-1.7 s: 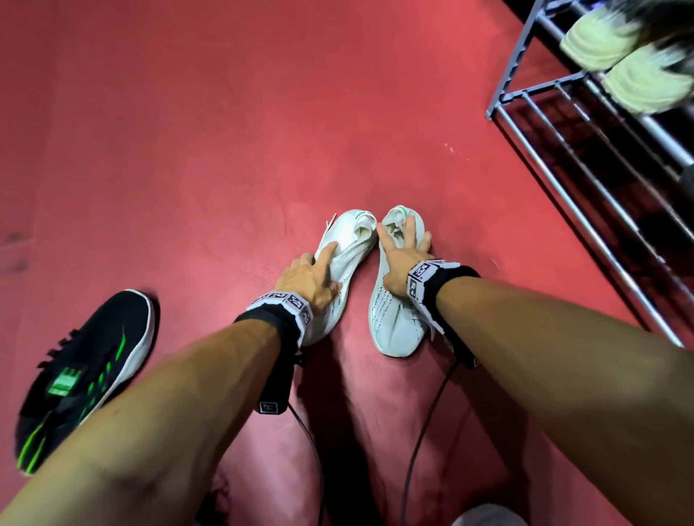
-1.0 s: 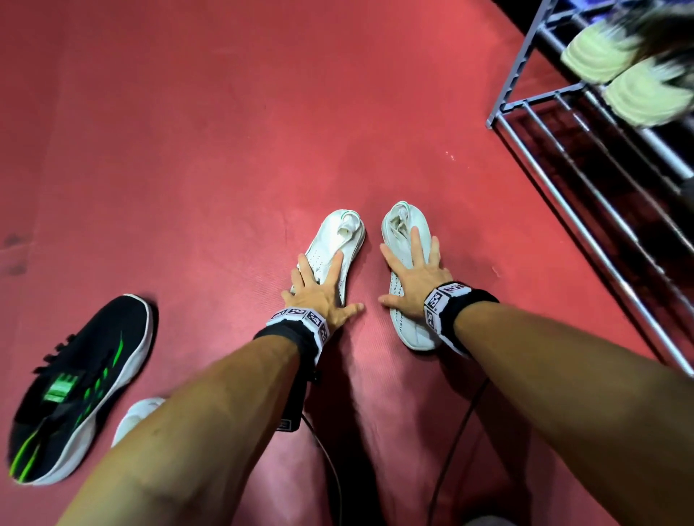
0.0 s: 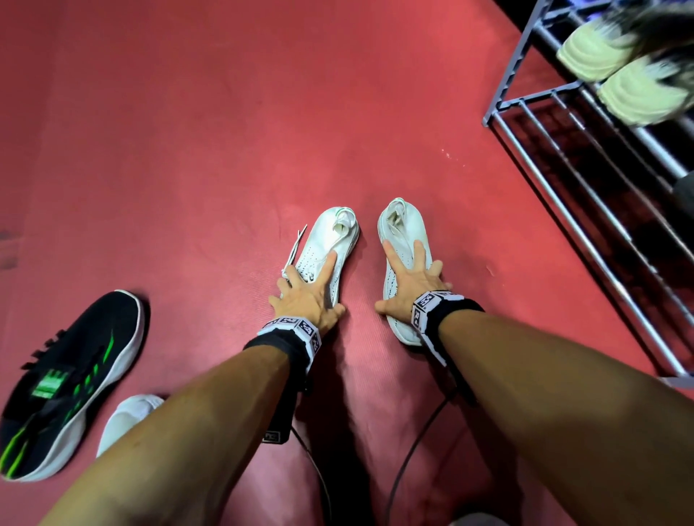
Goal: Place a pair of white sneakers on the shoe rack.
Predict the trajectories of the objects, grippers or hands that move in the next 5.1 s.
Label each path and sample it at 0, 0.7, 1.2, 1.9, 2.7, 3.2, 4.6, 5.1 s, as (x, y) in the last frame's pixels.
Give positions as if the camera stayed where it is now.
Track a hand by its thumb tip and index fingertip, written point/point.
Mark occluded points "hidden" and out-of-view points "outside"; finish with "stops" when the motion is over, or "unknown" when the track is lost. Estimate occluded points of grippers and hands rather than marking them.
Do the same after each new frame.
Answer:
white knit sneaker: (320, 267) (456, 203) (560, 221) (584, 247) (580, 255) (583, 255) (525, 248) (508, 232)
white knit sneaker: (408, 272) (533, 236) (637, 305) (646, 328) (640, 318) (645, 315) (604, 328) (518, 329)
left hand: (343, 306)/(331, 251) (468, 236)/(475, 192) (567, 260)/(584, 218) (568, 280)/(604, 245) (527, 313)/(575, 242) (537, 304)/(583, 246) (485, 286)/(529, 234) (488, 266)/(515, 216)
right hand: (377, 308)/(384, 241) (480, 257)/(520, 206) (571, 301)/(638, 265) (586, 318)/(661, 297) (528, 335)/(625, 307) (544, 338)/(630, 306) (565, 312)/(656, 292) (491, 311)/(571, 284)

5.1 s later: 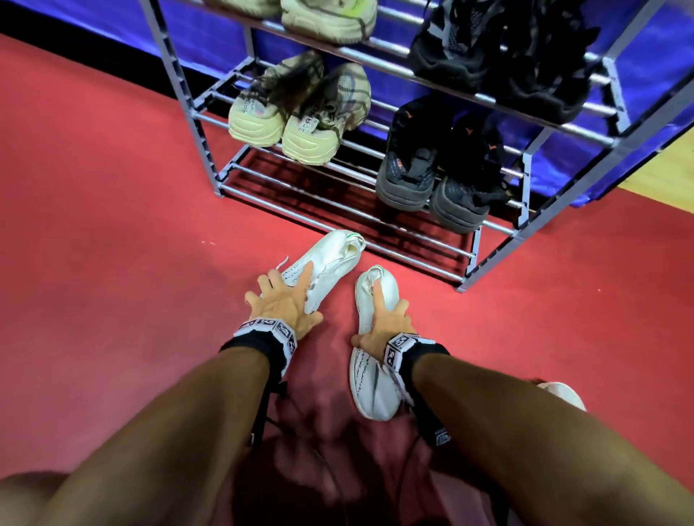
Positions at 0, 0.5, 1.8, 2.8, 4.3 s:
white knit sneaker: (311, 275) (263, 290) (396, 265) (399, 270) (347, 287)
white knit sneaker: (377, 343) (348, 356) (357, 307) (291, 308) (266, 314)
left hand: (320, 313)/(306, 261) (264, 330)/(253, 269) (395, 320)/(357, 254) (363, 325)/(344, 275) (290, 373)/(282, 308)
right hand: (351, 342)/(377, 279) (311, 312)/(304, 238) (404, 295)/(427, 263) (398, 310)/(396, 261) (343, 335)/(339, 277)

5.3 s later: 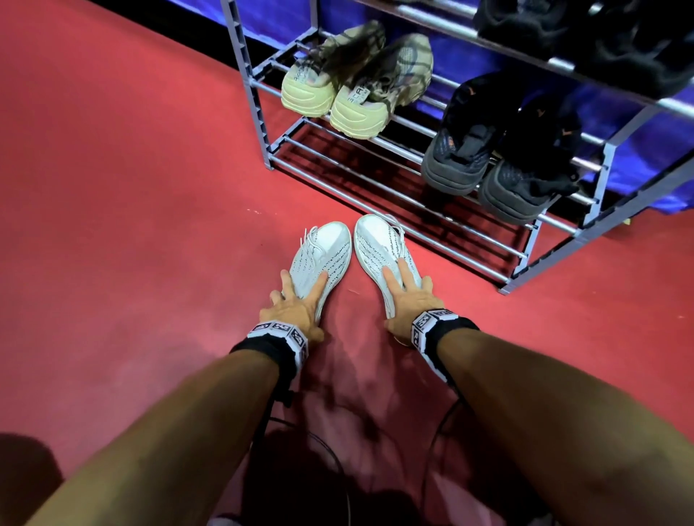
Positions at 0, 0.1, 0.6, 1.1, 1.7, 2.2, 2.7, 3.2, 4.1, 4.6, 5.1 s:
white knit sneaker: (388, 270) (387, 271) (389, 236) (483, 240) (482, 236) (480, 238) (481, 244) (492, 230) (478, 227) (478, 227) (479, 220)
white knit sneaker: (317, 275) (314, 276) (321, 227) (413, 209) (409, 215) (410, 215) (410, 216) (426, 213) (428, 210) (434, 213) (434, 204)
left hand: (317, 336)/(324, 272) (307, 333)/(322, 270) (320, 285)/(323, 230) (406, 256)/(416, 215) (387, 279)/(416, 224) (397, 259)/(423, 235) (390, 274)/(417, 231) (417, 257)/(431, 223) (430, 239)/(433, 215) (438, 240)/(438, 214) (434, 233)/(420, 204)
right hand: (387, 322)/(385, 268) (387, 319)/(383, 269) (388, 285)/(387, 238) (452, 276)/(481, 239) (439, 300)/(462, 246) (441, 290)/(444, 253) (439, 307)/(453, 249) (454, 290)/(454, 235) (449, 262)/(466, 229) (448, 261)/(467, 229) (442, 263)/(465, 227)

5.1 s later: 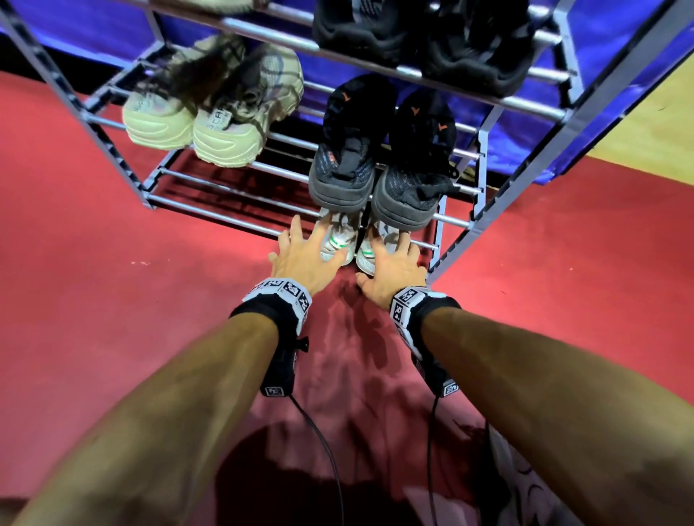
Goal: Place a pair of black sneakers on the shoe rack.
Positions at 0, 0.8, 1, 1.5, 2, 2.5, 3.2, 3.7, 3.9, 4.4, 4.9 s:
left hand: (344, 248)/(325, 219) (207, 264)/(191, 235) (138, 285)/(118, 257) outside outside unknown
right hand: (360, 276)/(374, 234) (260, 277)/(273, 236) (216, 251)/(227, 209) outside outside outside outside outside outside outside outside

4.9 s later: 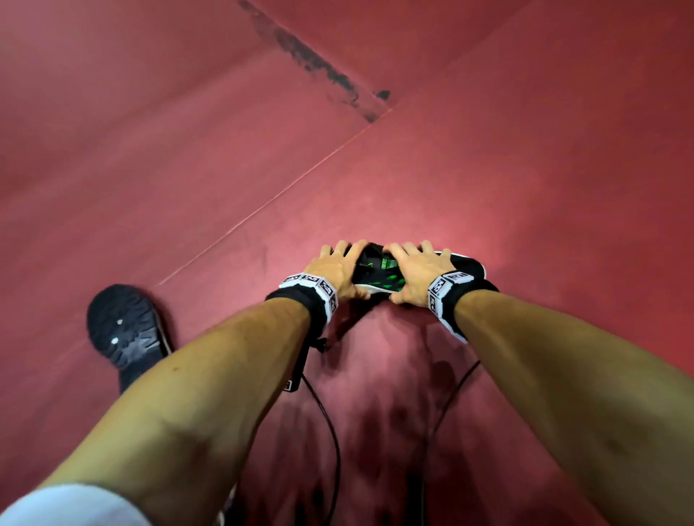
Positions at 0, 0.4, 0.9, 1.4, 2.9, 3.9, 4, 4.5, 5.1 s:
black sneaker with green stripes: (403, 272) (320, 286) (279, 294) (316, 285) (442, 303) (437, 298) (436, 299) (439, 299) (448, 298)
black sneaker with green stripes: (132, 342) (132, 342) (128, 344) (179, 307) (404, 252) (357, 266) (359, 267) (358, 265) (381, 256)
left hand: (368, 297)/(365, 245) (262, 312)/(231, 268) (185, 352)/(150, 312) (207, 320)/(197, 275) (412, 267)/(399, 211) (355, 311)/(352, 253) (354, 305)/(369, 261) (350, 320)/(360, 265) (378, 299)/(377, 254)
right hand: (391, 300)/(389, 251) (315, 312)/(297, 264) (286, 319)/(264, 268) (322, 306)/(302, 259) (419, 212)/(442, 187) (389, 299)/(403, 290) (395, 303)/(402, 286) (377, 326)/(416, 278) (400, 320)/(440, 281)

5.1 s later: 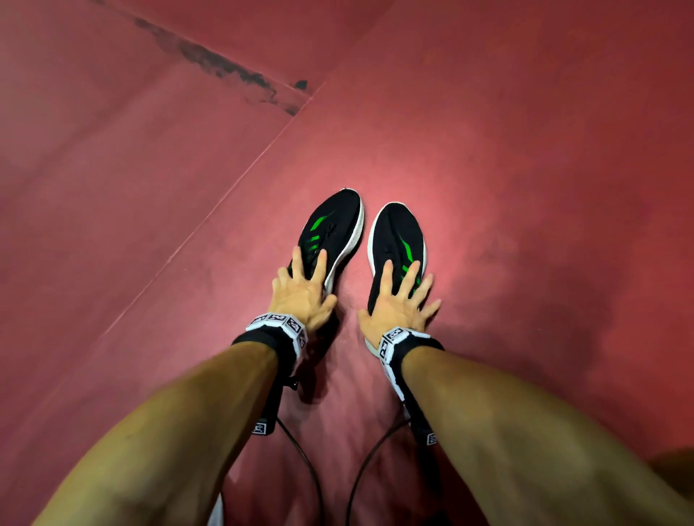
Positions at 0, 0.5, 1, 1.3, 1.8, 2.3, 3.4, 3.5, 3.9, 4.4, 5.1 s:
black sneaker with green stripes: (396, 277) (397, 280) (433, 272) (534, 272) outside outside (690, 429) (690, 429) (690, 429) outside outside
black sneaker with green stripes: (323, 249) (326, 251) (359, 239) (451, 216) (628, 221) outside (688, 337) (688, 337) (688, 337) (689, 336) outside
left hand: (331, 294)/(320, 249) (339, 307)/(328, 252) (361, 275)/(360, 230) (451, 256)/(460, 208) (629, 264)/(655, 216) outside (650, 376)/outside (646, 375)/outside (642, 373)/outside (639, 358)/outside outside
right hand: (358, 310)/(389, 260) (360, 320)/(385, 266) (406, 301)/(429, 260) (493, 287)/(529, 251) (665, 310)/outside outside (634, 391)/outside (631, 386)/outside (642, 396)/outside (633, 398)/outside outside

